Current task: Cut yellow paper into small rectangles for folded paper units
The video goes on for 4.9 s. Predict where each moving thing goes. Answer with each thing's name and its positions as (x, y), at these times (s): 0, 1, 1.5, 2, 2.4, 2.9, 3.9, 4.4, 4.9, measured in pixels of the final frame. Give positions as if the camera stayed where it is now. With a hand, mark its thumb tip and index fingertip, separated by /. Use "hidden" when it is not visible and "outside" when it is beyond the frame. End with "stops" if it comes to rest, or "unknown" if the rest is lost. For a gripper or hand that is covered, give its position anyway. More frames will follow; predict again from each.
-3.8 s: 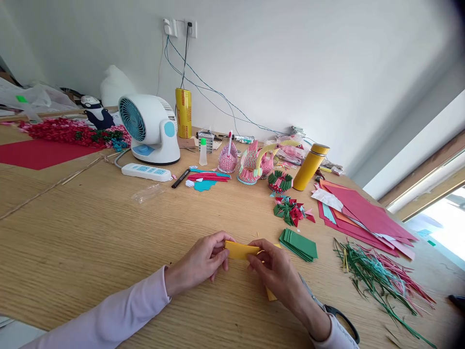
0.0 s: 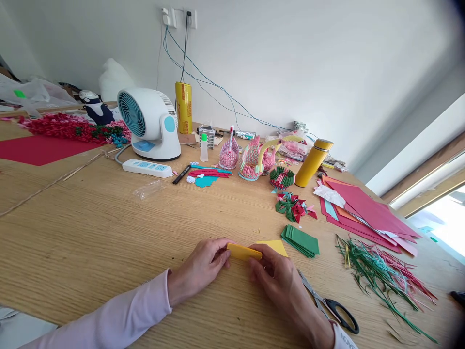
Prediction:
stack of small yellow paper rectangles: (244, 252) (242, 256) (264, 241) (263, 242) (249, 254) (252, 256) (256, 239) (258, 238) (254, 253)
left hand: (232, 251)/(237, 258) (232, 251)/(237, 258) (240, 225)/(264, 250) (261, 237)/(255, 254) (240, 257)/(242, 257) (245, 257)/(246, 262) (255, 233)/(253, 240) (252, 233)/(250, 242) (250, 249)/(247, 250)
right hand: (254, 260)/(247, 256) (255, 263)/(248, 267) (271, 248)/(272, 261) (271, 249)/(269, 258) (258, 259)/(254, 261) (258, 256)/(263, 266) (258, 254)/(260, 263) (266, 245)/(266, 258) (265, 249)/(263, 254)

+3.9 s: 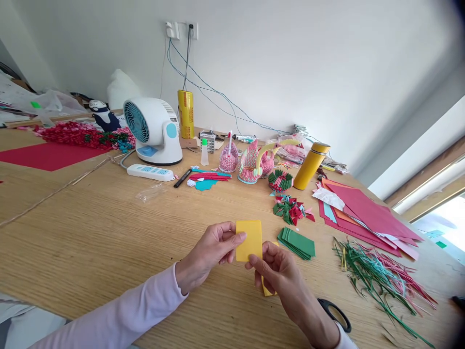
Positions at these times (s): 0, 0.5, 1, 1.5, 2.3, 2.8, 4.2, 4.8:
stack of small yellow paper rectangles: (249, 240) (251, 239) (248, 254) (239, 257) (239, 258) (239, 258) (259, 250) (267, 245)
left hand: (248, 234)/(247, 242) (246, 234)/(244, 244) (244, 250)/(241, 251) (230, 259)/(231, 257) (231, 260)/(235, 261) (232, 258)/(235, 260) (252, 243)/(252, 248) (264, 252)/(259, 249)
right hand: (250, 255)/(253, 264) (259, 247)/(260, 259) (258, 251)/(257, 255) (251, 264)/(250, 258) (251, 266)/(245, 265) (251, 264)/(246, 267) (272, 240)/(268, 243) (276, 228)/(274, 235)

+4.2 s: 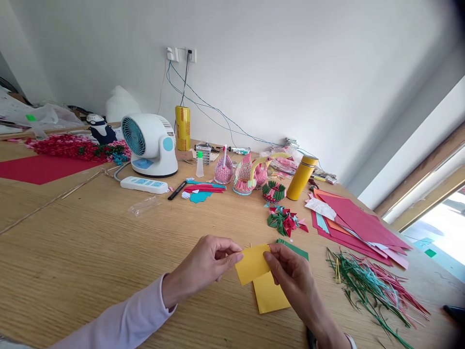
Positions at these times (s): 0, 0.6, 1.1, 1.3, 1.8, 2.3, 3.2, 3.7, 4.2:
stack of small yellow paper rectangles: (253, 264) (260, 258) (248, 244) (245, 246) (240, 256) (243, 261) (250, 270) (256, 279) (259, 284)
black-handled scissors: (310, 336) (310, 336) (310, 336) (310, 336) (310, 336) (307, 321) (301, 290) (302, 301) (309, 302)
left hand: (245, 256)/(246, 262) (257, 266)/(252, 263) (242, 239)/(239, 238) (251, 250)/(251, 248) (248, 254)/(251, 250) (253, 262)/(257, 260) (262, 270)/(268, 270) (272, 280)/(277, 282) (274, 285)/(282, 291)
right hand: (265, 252)/(261, 256) (269, 240)/(267, 247) (263, 246)/(263, 251) (258, 250)/(260, 256) (323, 334)/(312, 320) unknown

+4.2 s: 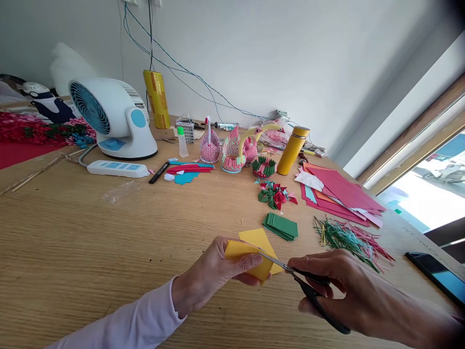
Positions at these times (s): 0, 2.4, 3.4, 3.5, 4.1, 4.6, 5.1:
stack of small yellow paper rectangles: (249, 259) (283, 264) (352, 269) (354, 270) (357, 272) (359, 279) (347, 269)
black-handled scissors: (301, 278) hidden hidden (394, 285) (391, 288) (384, 289) (386, 278)
left hand: (264, 259)/(272, 263) (308, 271)/(307, 271) (378, 280)/(372, 286) (382, 281)/(375, 287) (381, 287)/(375, 287) (381, 293)/(375, 295) (369, 280)/(365, 291)

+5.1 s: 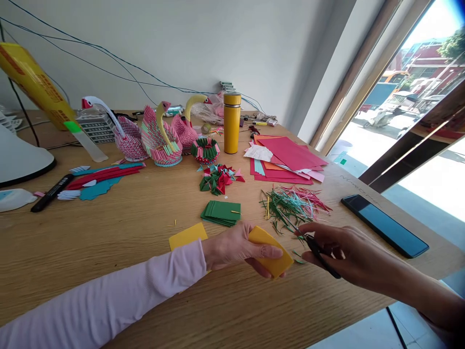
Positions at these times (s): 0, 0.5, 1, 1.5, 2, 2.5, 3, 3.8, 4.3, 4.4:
stack of small yellow paper rectangles: (270, 250) (157, 266) (90, 265) (106, 264) (86, 260) (109, 282) (108, 283) (102, 260) (105, 259) (106, 255)
black-handled scissors: (310, 243) (234, 283) (157, 278) (139, 288) stops
left hand: (286, 259)/(288, 269) (173, 256)/(181, 262) (103, 251)/(122, 256) (96, 263)/(113, 265) (62, 267)/(91, 269) (81, 293)/(99, 287) (84, 300)/(98, 299) (71, 264)/(92, 265) (86, 257)/(116, 264) (80, 253)/(115, 261)
right hand: (304, 258)/(298, 245) (254, 288)/(240, 291) (164, 280)/(161, 282) (115, 252)/(133, 252) (76, 276)/(104, 264) (119, 279)/(123, 281) (122, 284)/(120, 290) (108, 257)/(133, 260) (100, 261)/(128, 261) (105, 256)/(131, 255)

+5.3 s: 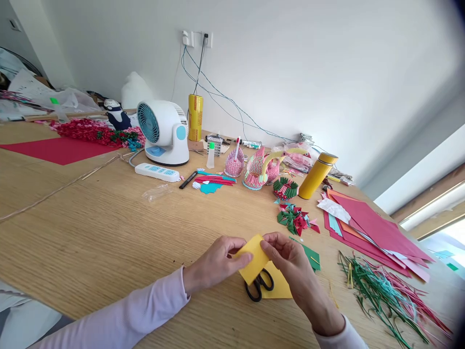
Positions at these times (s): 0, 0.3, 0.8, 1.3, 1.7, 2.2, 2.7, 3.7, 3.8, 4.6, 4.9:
stack of small yellow paper rectangles: (251, 258) (247, 243) (239, 238) (245, 242) (244, 239) (238, 233) (234, 252) (245, 247) (248, 245) (244, 237) (243, 236)
black-handled scissors: (256, 280) (256, 280) (256, 280) (256, 280) (256, 280) (256, 280) (256, 280) (256, 280) (256, 280) (252, 273) (272, 257)
left hand: (257, 255)/(248, 266) (251, 240)/(253, 243) (244, 233)/(246, 239) (247, 236)/(252, 240) (245, 234)/(250, 240) (237, 230)/(241, 231) (230, 254)/(233, 252) (231, 230)/(231, 246) (231, 223)/(237, 243) (244, 237)/(247, 238) (242, 238)/(248, 237)
right hand: (262, 242)/(261, 246) (262, 243)/(264, 248) (258, 254)/(260, 265) (251, 255)/(251, 262) (258, 247)/(256, 261) (258, 280)/(252, 274) (243, 258)/(244, 264) (257, 254)/(263, 264) (260, 252)/(265, 263) (261, 282)/(252, 276) (274, 263)/(269, 251)

